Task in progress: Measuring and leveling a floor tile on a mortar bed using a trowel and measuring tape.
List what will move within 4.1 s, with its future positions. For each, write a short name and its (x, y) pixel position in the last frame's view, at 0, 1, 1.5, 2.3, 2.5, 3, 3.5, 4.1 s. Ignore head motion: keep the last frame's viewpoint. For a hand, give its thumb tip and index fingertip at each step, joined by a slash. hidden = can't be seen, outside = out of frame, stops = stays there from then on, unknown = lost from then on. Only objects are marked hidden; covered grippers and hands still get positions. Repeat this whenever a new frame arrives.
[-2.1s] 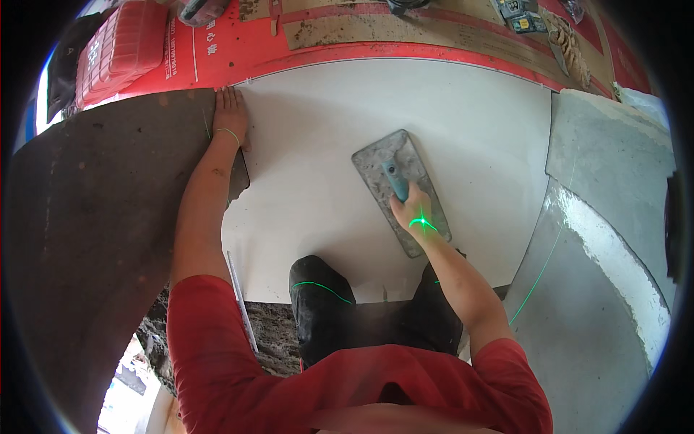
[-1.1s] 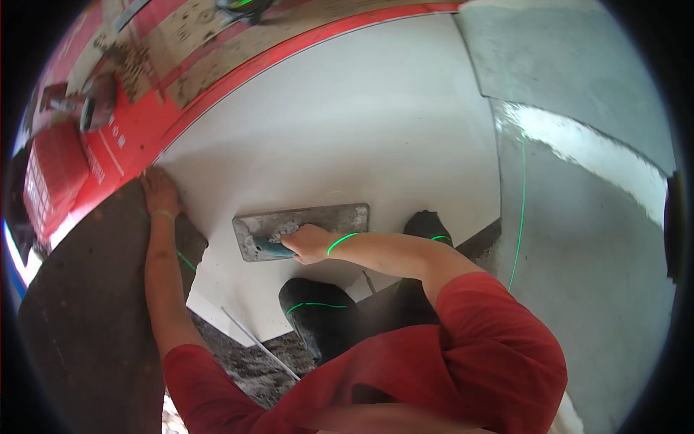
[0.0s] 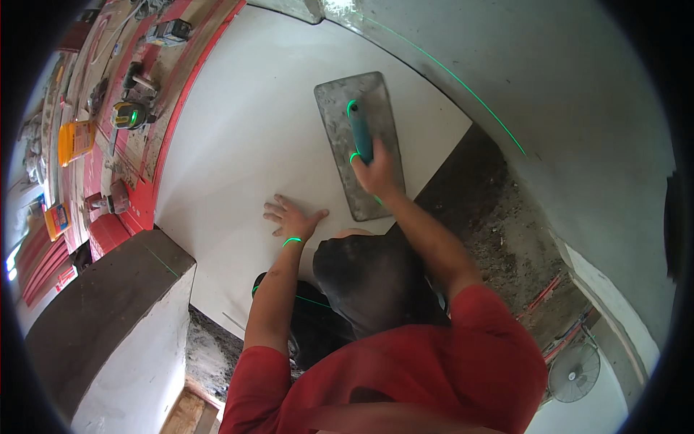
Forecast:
grey rectangular trowel with teal handle: (360, 143) (362, 143) (281, 259) (268, 275) (270, 273) (290, 255) (339, 213) (345, 208)
metal measuring tape: (233, 321) (233, 321) (233, 321) (233, 321) (233, 321) (233, 321) (298, 362) outside
left hand: (330, 215)/(277, 197) (328, 220)/(286, 208) (274, 308)/(263, 318) (274, 307)/(264, 314) (273, 306)/(263, 314) (296, 329)/(281, 329) (316, 368)/(321, 366) outside
right hand: (357, 155)/(368, 151) (349, 137)/(359, 133) (281, 270)/(278, 260) (269, 282)/(269, 272) (277, 279)/(277, 269) (291, 257)/(289, 246) (344, 212)/(346, 199) (347, 205)/(348, 195)

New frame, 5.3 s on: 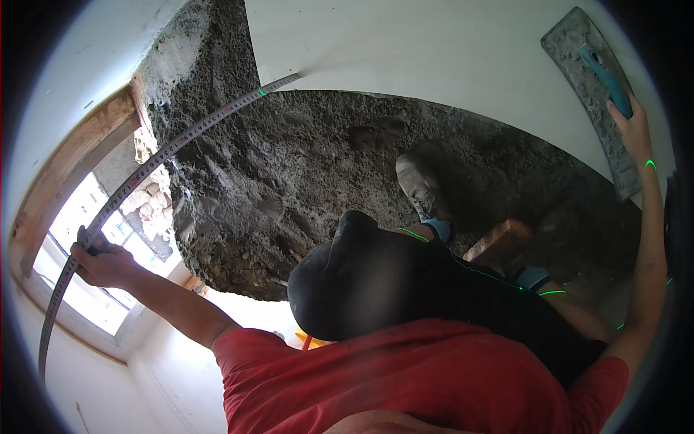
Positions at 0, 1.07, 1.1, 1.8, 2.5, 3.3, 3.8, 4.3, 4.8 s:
grey rectangular trowel with teal handle: (600, 100) (620, 77) (624, 83) hidden hidden hidden hidden hidden hidden

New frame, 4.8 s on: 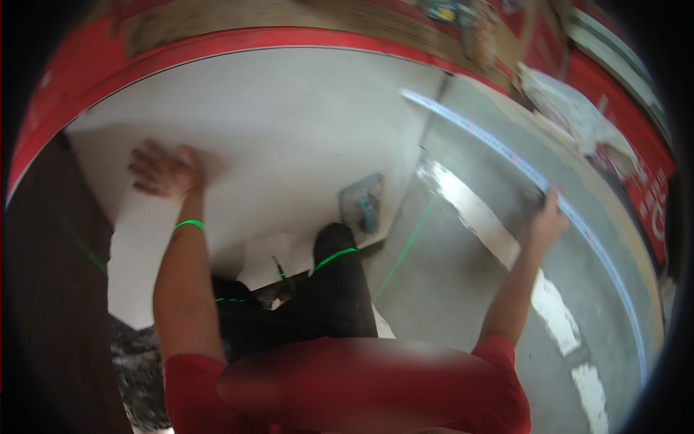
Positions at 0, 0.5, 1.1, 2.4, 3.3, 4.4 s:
metal measuring tape: (550, 191) (430, 100) (121, 243) hidden hidden hidden
left hand: (184, 142)/(146, 139) (186, 138)/(151, 132) (148, 319)/(166, 269) unknown
right hand: (551, 188)/(548, 184) (388, 161)/(392, 160) (313, 125)/(321, 97) (327, 125)/(347, 104) stops

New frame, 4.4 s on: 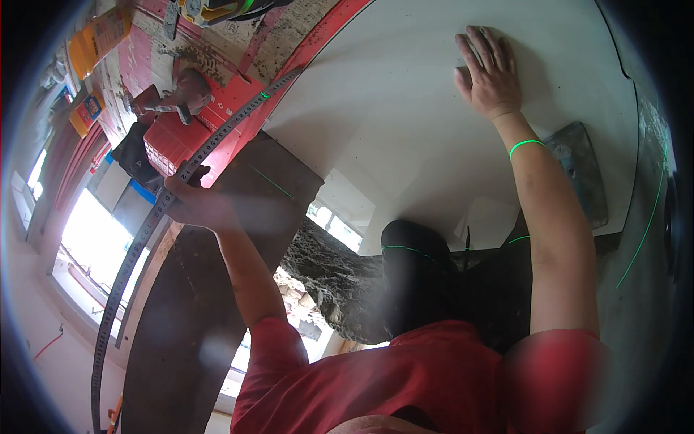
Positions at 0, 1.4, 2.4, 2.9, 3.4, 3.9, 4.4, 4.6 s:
grey rectangular trowel with teal handle: (578, 176) (578, 176) (578, 176) (575, 171) (404, 187) (394, 234) (523, 227) (513, 231)
metal measuring tape: (173, 191) (174, 198) (289, 363) (364, 352) (368, 310) stops
left hand: (170, 178)/(180, 171) (169, 185)/(188, 176) (262, 363)/(271, 353) (349, 354)/(355, 348) (409, 302)/(410, 304) (358, 263)/(349, 258) (461, 193)/(438, 175) (461, 191)/(437, 174)
right hand: (459, 67)/(457, 35) (460, 67)/(457, 35) (461, 63)/(461, 36) (580, 157)/(595, 146) (387, 183)/(393, 166) (386, 241)/(385, 233) (529, 216)/(535, 217) (514, 223)/(520, 224)

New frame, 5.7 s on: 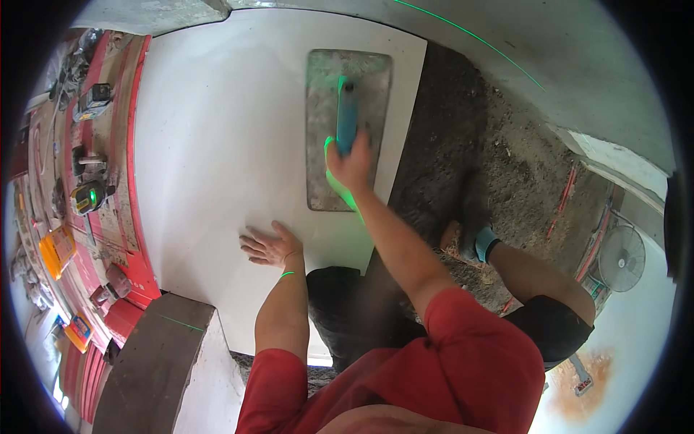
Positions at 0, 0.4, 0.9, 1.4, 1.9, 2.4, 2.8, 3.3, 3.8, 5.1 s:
grey rectangular trowel with teal handle: (346, 128) (349, 129) (323, 148) (343, 129) (329, 143) (311, 140) (285, 199) (274, 313) (280, 330) (310, 285)
right hand: (327, 132)/(342, 124) (335, 130)/(349, 121) (305, 166)/(319, 158) (321, 135)/(336, 132) (316, 152)/(330, 148) (306, 129)/(317, 124) (282, 191)/(285, 182) (289, 304)/(282, 292) (287, 321)/(278, 311) (313, 278)/(304, 265)

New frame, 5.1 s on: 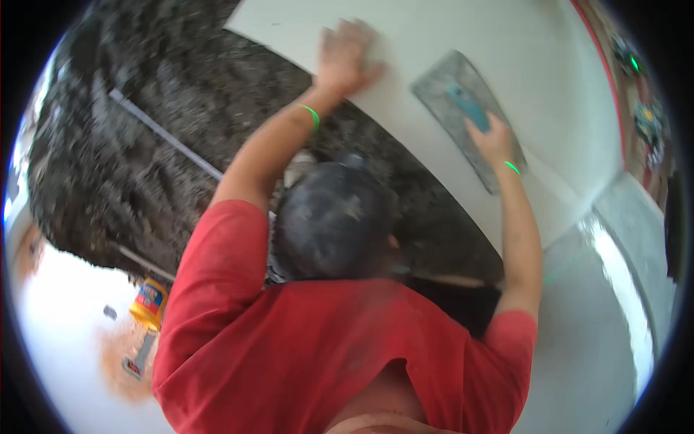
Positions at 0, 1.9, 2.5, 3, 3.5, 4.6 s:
grey rectangular trowel with teal handle: (470, 117) (498, 163) (497, 162) (495, 162) (515, 187) (510, 195)
metal measuring tape: (166, 136) (84, 35) (91, 30) (93, 36) (477, 238) (519, 277)
right hand: (469, 123)/(484, 124) (509, 169)/(524, 163) unknown

